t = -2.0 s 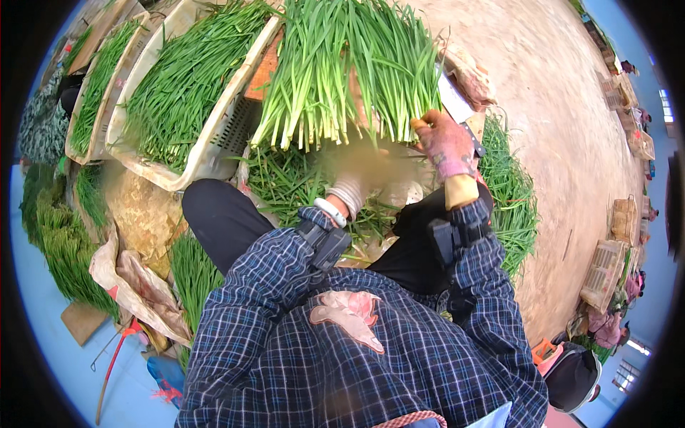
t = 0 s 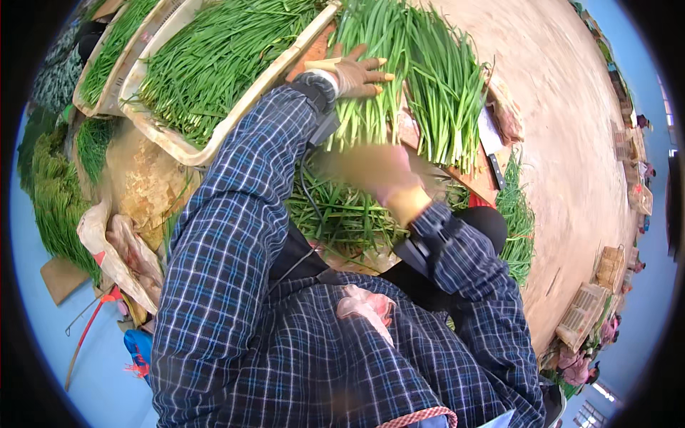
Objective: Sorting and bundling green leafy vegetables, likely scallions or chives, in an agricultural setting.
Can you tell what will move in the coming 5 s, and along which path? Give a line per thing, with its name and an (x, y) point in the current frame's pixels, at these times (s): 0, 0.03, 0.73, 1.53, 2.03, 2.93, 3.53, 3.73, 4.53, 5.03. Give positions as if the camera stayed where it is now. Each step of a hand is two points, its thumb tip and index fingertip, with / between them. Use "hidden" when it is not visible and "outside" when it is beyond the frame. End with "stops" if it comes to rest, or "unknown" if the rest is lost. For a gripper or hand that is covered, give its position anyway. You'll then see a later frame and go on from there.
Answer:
bunch of green chives: (370, 70) (366, 71) (362, 75) (363, 76) (365, 75) (362, 69) (362, 70) (359, 70) (356, 66) (356, 72)
left hand: (374, 86)/(385, 71) (374, 86)/(385, 71) (375, 89)/(386, 73) (362, 108)/(385, 73) (362, 96)/(382, 58) (372, 102)/(361, 96) (367, 117)/(355, 97) (364, 113)/(355, 99) (374, 107)/(358, 94) (371, 106)/(357, 93)
right hand: (359, 155)/(363, 159) (359, 165)/(363, 168) (362, 163)/(365, 165) (368, 177)/(370, 177) (364, 147)/(378, 148) (358, 136)/(356, 132) (382, 138)/(383, 136) (368, 135)/(371, 135) (362, 130)/(364, 121) (373, 154)/(372, 153)

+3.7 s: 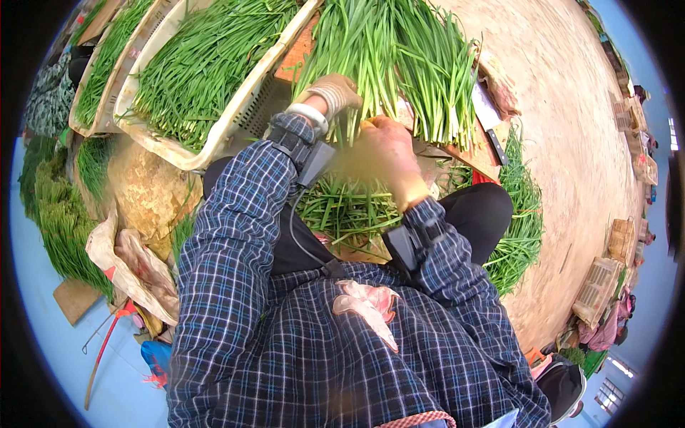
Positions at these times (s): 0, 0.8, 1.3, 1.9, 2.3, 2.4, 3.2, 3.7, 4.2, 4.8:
left hand: (359, 101)/(350, 87) (369, 93)/(353, 82) (366, 92)/(351, 81) (370, 86)/(347, 85) (345, 73)/(339, 77) (352, 82)/(336, 76) (350, 95)/(324, 74) (353, 97)/(331, 73) (364, 82)/(336, 73) (365, 89)/(331, 79)
right hand: (364, 121)/(368, 121) (358, 117)/(361, 109) (371, 139)/(371, 139) (363, 120)/(373, 119) (364, 155)/(370, 153) (390, 128)/(402, 129) (390, 106)/(385, 108) (365, 108)/(366, 113) (384, 99)/(383, 95) (355, 110)/(352, 112)

